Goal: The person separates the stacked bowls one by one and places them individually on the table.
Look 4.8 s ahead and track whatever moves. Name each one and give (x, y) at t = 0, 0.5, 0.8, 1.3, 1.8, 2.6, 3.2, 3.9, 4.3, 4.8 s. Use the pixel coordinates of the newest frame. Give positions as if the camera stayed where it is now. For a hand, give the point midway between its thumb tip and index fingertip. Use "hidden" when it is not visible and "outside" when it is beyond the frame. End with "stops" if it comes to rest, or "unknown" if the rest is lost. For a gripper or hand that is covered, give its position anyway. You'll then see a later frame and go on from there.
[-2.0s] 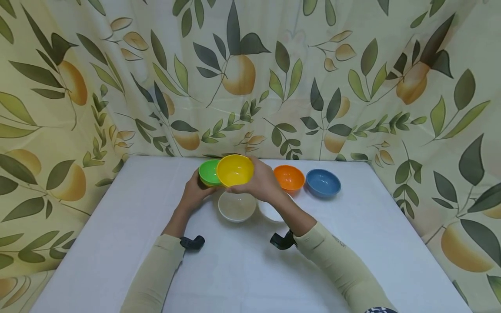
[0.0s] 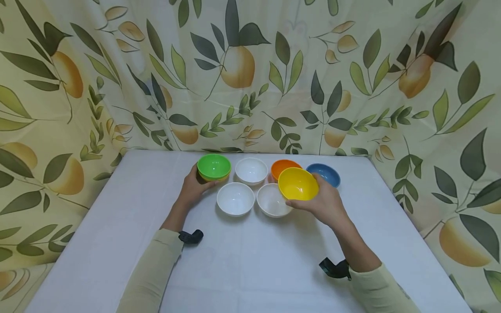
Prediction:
yellow bowl: (298, 186) (310, 188) (313, 190) (314, 191) (316, 197) (312, 199) stops
right hand: (306, 187) (319, 189) (320, 192) (323, 195) (324, 200) (319, 201) (318, 200) (320, 203) (321, 204) (320, 199)

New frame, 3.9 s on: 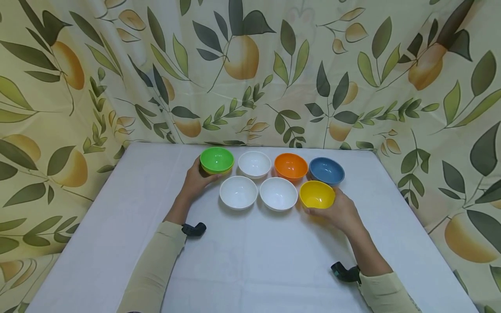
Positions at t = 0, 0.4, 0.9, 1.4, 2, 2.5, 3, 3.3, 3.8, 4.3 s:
right hand: (324, 198) (325, 199) (324, 194) (311, 180) (263, 165) (239, 154) (230, 152) (227, 157) (228, 161) (227, 164)

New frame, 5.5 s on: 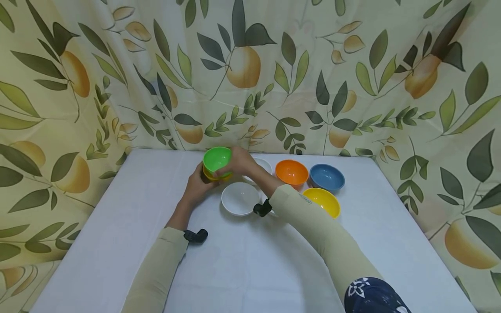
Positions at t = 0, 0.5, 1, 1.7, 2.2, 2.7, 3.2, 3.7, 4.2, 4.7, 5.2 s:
green bowl: (218, 160) (229, 163) (240, 170) (266, 179) (284, 182) (301, 188) (319, 192) (344, 194) (362, 198) (361, 203) (360, 204)
right hand: (228, 164) (239, 168) (251, 174) (275, 183) (294, 185) (308, 190) (327, 193) (350, 197) (371, 202) (372, 207) (372, 207)

